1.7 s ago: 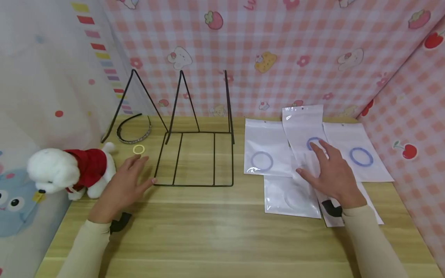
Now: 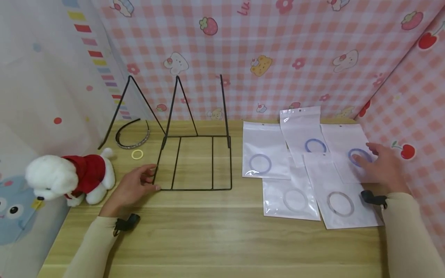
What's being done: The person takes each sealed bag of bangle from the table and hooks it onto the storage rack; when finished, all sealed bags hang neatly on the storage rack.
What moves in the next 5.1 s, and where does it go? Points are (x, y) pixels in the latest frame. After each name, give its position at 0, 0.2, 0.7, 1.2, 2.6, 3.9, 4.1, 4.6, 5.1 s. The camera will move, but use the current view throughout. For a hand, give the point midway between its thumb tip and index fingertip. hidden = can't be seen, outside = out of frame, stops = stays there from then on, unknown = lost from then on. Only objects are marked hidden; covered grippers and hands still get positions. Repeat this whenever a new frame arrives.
sealed bag with blue bangle: (351, 152) (351, 153) (345, 154) (342, 156) (341, 153) (280, 165) (274, 170) (245, 185) (205, 190)
right hand: (355, 148) (357, 145) (350, 144) (343, 147) (348, 139) (294, 153) (289, 158) (263, 173) (224, 180)

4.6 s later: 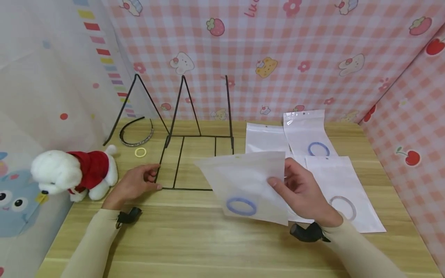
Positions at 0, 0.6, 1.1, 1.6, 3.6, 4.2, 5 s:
sealed bag with blue bangle: (249, 185) (210, 189) (188, 178) (175, 169) (137, 156) (142, 138) (144, 126)
right hand: (266, 175) (227, 180) (207, 172) (193, 164) (157, 148) (163, 133) (165, 124)

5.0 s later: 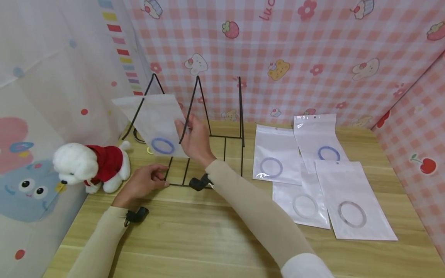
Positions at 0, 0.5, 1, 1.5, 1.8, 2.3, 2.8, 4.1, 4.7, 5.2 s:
sealed bag with blue bangle: (318, 142) (318, 142) (318, 142) (318, 142) (318, 142) (318, 142) (318, 142) (322, 139) (328, 128) (336, 120)
right hand: (178, 122) (181, 125) (197, 134) (225, 149) (251, 147) (289, 134) (314, 128) (327, 132) (335, 116) (343, 112)

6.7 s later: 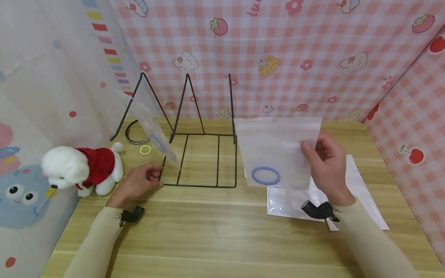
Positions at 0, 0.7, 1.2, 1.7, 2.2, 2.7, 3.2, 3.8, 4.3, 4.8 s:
sealed bag with blue bangle: (278, 151) (281, 169) (246, 187) (201, 172) (190, 163) (189, 160) (194, 137) (191, 121) stops
right hand: (298, 142) (306, 159) (267, 169) (221, 161) (209, 153) (210, 148) (212, 127) (211, 114) (220, 122) (251, 127)

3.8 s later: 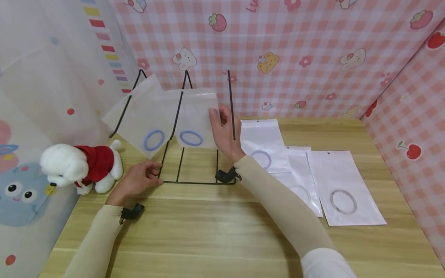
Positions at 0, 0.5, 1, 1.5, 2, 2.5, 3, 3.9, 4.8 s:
sealed bag with lavender bangle: (264, 145) (264, 145) (264, 145) (264, 145) (263, 146) (262, 146) (263, 146) (271, 141) (278, 149)
right hand: (210, 111) (219, 120) (250, 124) (273, 131) (271, 142) (269, 139) (270, 140) (278, 130) (287, 142)

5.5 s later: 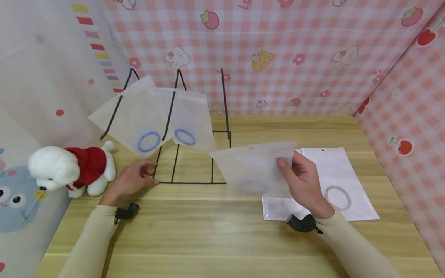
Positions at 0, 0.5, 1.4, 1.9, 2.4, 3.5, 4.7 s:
sealed bag with lavender bangle: (256, 170) (237, 164) (234, 153) (233, 141) (229, 128) (228, 113) (228, 113)
right hand: (272, 156) (254, 150) (251, 140) (256, 121) (252, 107) (251, 118) (304, 150)

